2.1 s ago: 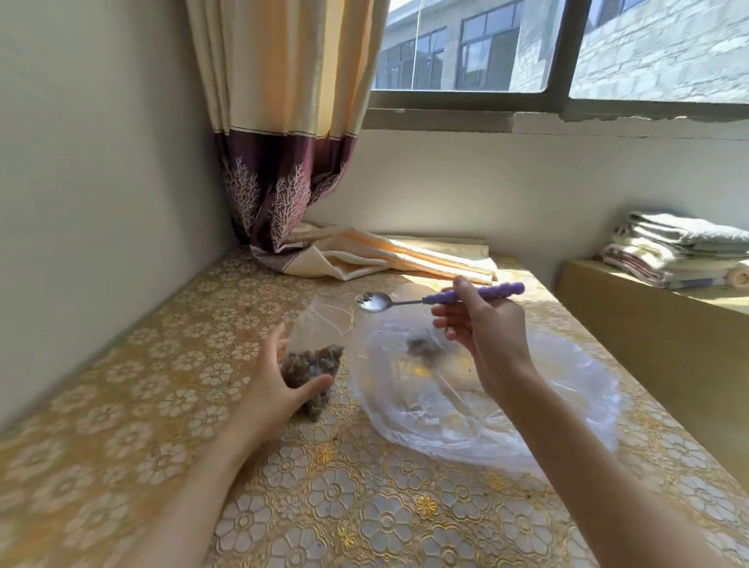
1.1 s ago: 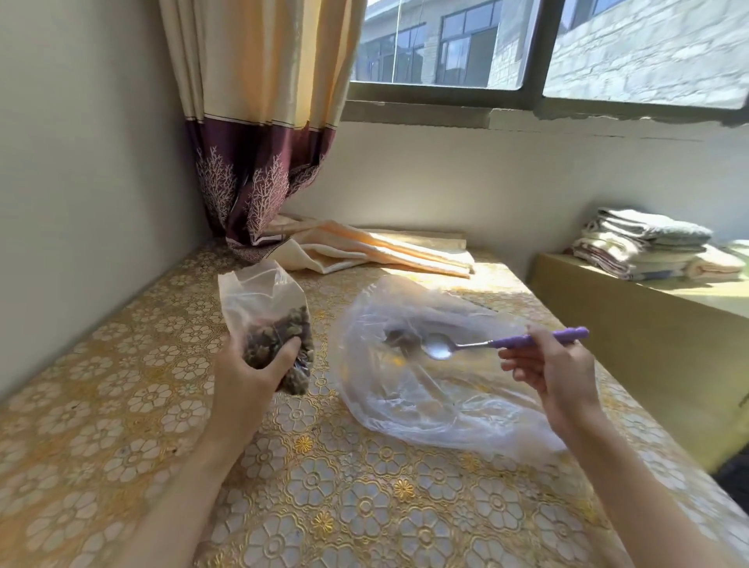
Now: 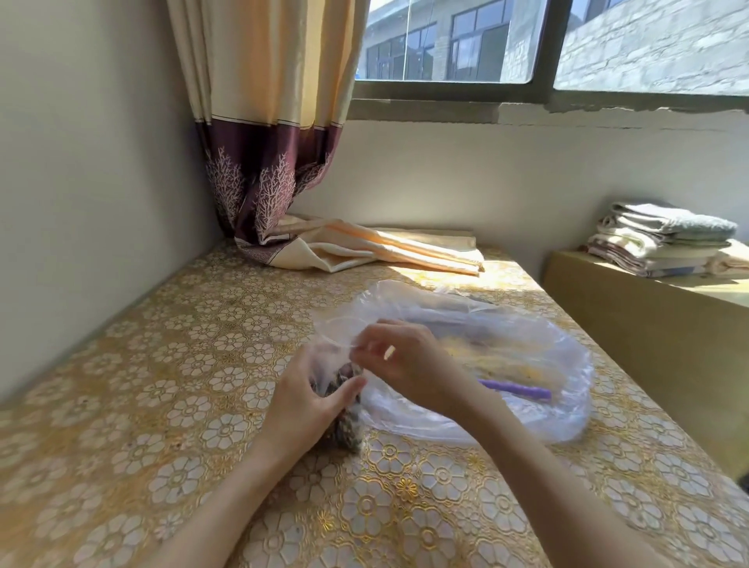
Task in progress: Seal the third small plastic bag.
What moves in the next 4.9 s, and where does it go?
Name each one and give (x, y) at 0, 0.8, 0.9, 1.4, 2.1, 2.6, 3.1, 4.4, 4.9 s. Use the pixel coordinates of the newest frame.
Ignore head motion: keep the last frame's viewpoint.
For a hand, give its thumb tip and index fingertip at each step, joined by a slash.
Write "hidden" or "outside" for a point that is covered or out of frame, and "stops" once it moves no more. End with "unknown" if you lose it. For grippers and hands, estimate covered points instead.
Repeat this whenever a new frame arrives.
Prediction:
small zip bag partly filled with nuts: (339, 392) (315, 372) (313, 353) (328, 385) stops
left hand: (374, 378)/(350, 346) (281, 312)/(288, 322) (272, 304)/(280, 313) (291, 324)/(298, 329) (287, 331)/(291, 331) (299, 330)/(304, 330) (301, 333)/(309, 327) (323, 335)/(324, 333) (325, 336)/(327, 338)
right hand: (351, 351)/(350, 349) (342, 327)/(342, 326) (345, 311)/(342, 310) (362, 324)/(354, 320) (366, 319)/(366, 322) (356, 324)/(357, 328) (353, 323)/(353, 327) (330, 333)/(328, 332) (325, 337)/(324, 335)

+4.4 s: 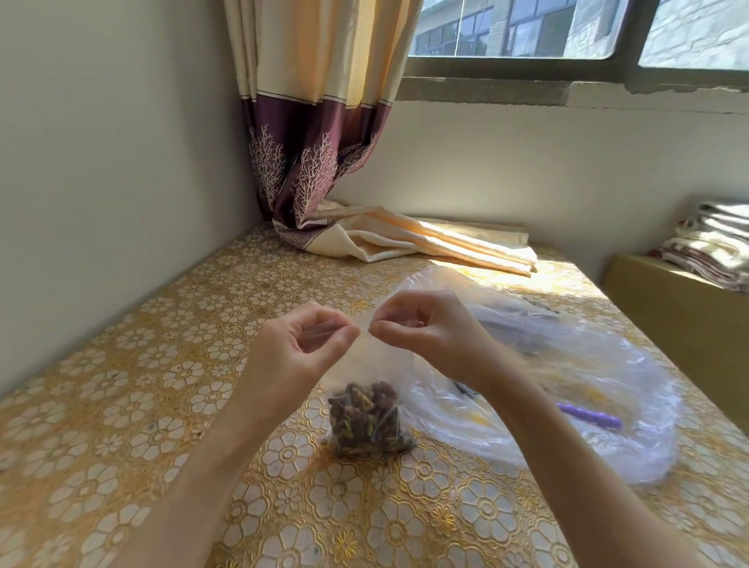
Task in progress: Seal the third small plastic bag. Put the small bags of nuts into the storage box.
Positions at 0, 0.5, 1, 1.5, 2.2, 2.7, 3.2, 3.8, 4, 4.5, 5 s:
small zip bag partly filled with nuts: (365, 390) (365, 391) (367, 392) (371, 389) (325, 333) (325, 321) (368, 232) (481, 257) (586, 351) hidden hidden
small zip bag full of nuts: hidden hidden hidden hidden (525, 297) (507, 291) (531, 249) outside hidden hidden hidden
left hand: (359, 331)/(360, 329) (361, 332)/(363, 335) (363, 349)/(359, 348) (325, 327)/(322, 330) (346, 347)/(330, 326) (343, 330)/(332, 316) (370, 223)/(369, 228) (480, 226)/(457, 250) (581, 313)/(548, 330) unknown
right hand: (366, 329)/(365, 328) (361, 333)/(361, 332) (365, 339)/(369, 343) (398, 315)/(407, 327) (506, 255)/(501, 254) (514, 300)/(506, 284) (527, 258)/(532, 235) outside unknown

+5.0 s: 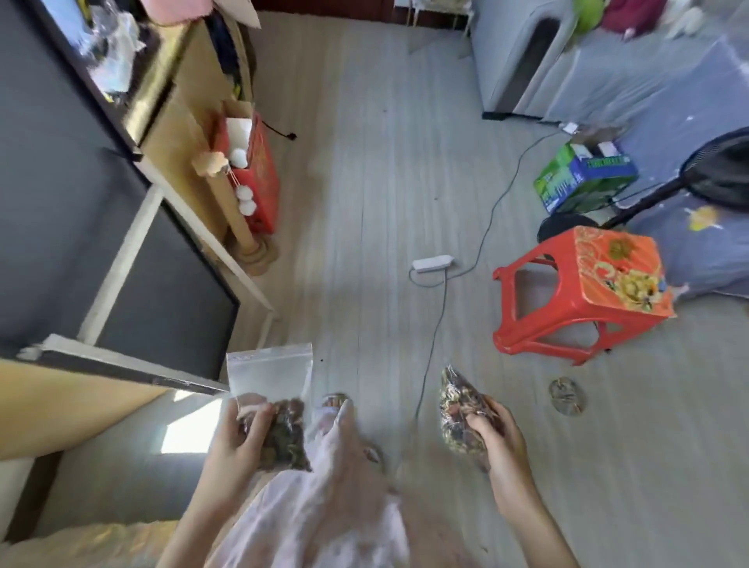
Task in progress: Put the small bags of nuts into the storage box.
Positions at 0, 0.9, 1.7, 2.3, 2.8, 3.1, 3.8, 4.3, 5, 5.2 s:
small zip bag partly filled with nuts: (273, 408) (322, 123) (370, 12) outside outside outside outside outside stops
small zip bag full of nuts: (466, 416) (448, 155) (477, 20) outside outside outside outside outside outside outside
left hand: (266, 408)/(267, 412) (322, 108)/(325, 111) outside outside outside outside outside outside outside outside
right hand: (466, 418)/(470, 398) (448, 152)/(456, 139) (477, 19)/(482, 8) outside outside outside outside outside outside outside

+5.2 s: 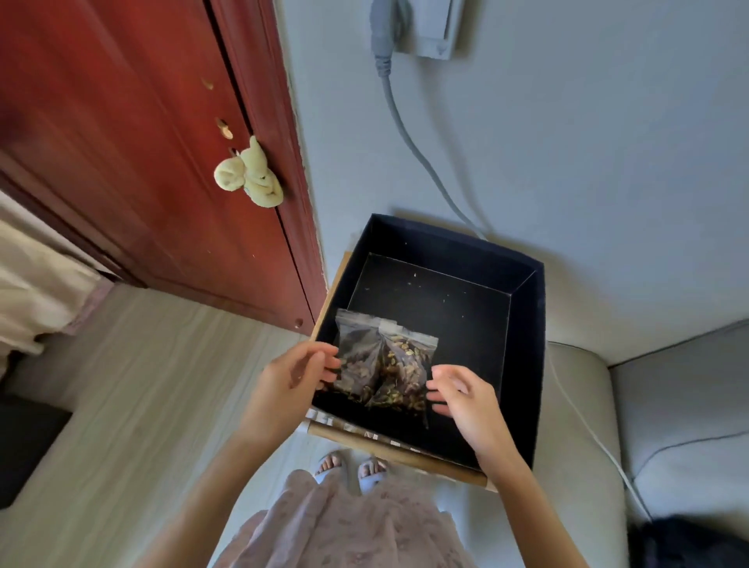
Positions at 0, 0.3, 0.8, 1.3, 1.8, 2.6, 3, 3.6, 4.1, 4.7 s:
left hand: (318, 354)/(339, 352) (238, 475)/(263, 463) outside outside outside unknown
right hand: (435, 370)/(426, 371) (423, 389)/(412, 391) (334, 479)/(319, 491) outside outside unknown

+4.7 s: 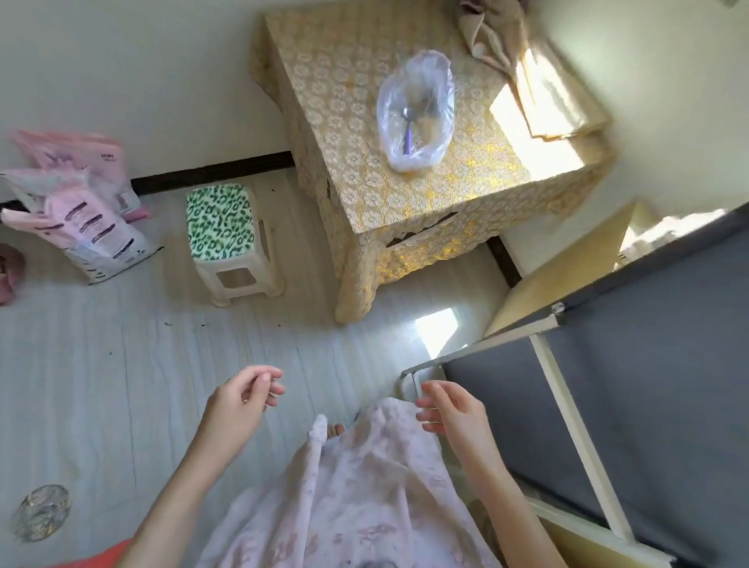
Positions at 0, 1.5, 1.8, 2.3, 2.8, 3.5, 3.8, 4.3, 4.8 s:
small zip bag full of nuts: hidden (447, 73) (445, 71) (461, 78) (491, 87) (350, 394) (258, 498) outside outside
left hand: (262, 377)/(279, 380) (348, 97)/(350, 82) (348, 106)/(353, 76) (350, 106)/(356, 78) (379, 85)/(383, 91) (415, 263)/(414, 273) (425, 384)/(418, 397) outside outside
right hand: (430, 384)/(419, 388) (460, 85)/(458, 83) (442, 84)/(447, 93) (465, 82)/(475, 88) (506, 95)/(504, 105) (361, 427)/(366, 399) (256, 540)/(284, 512) outside outside

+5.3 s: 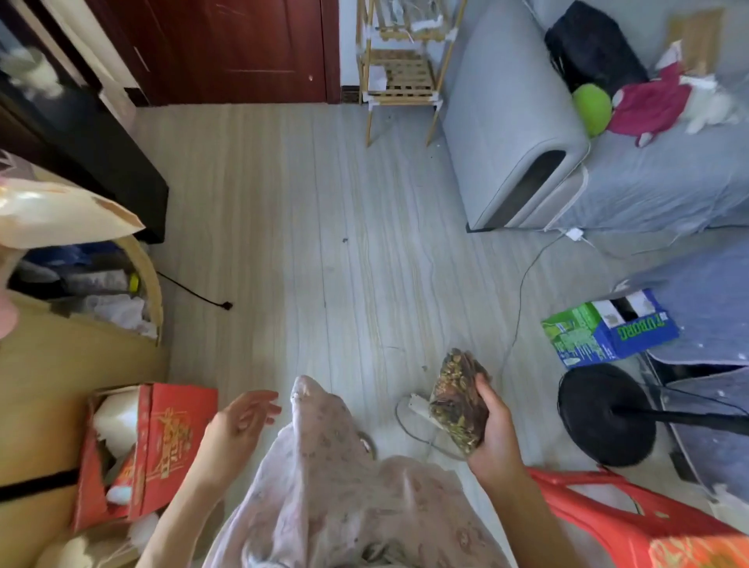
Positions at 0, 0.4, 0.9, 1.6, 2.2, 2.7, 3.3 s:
small zip bag full of nuts: (460, 399) (450, 233) (443, 100) outside outside outside outside
left hand: (260, 410)/(277, 400) (292, 232)/(306, 230) (332, 82)/(344, 81) outside outside outside outside
right hand: (472, 376)/(454, 370) (461, 228)/(448, 224) (455, 103)/(445, 98) outside outside outside outside

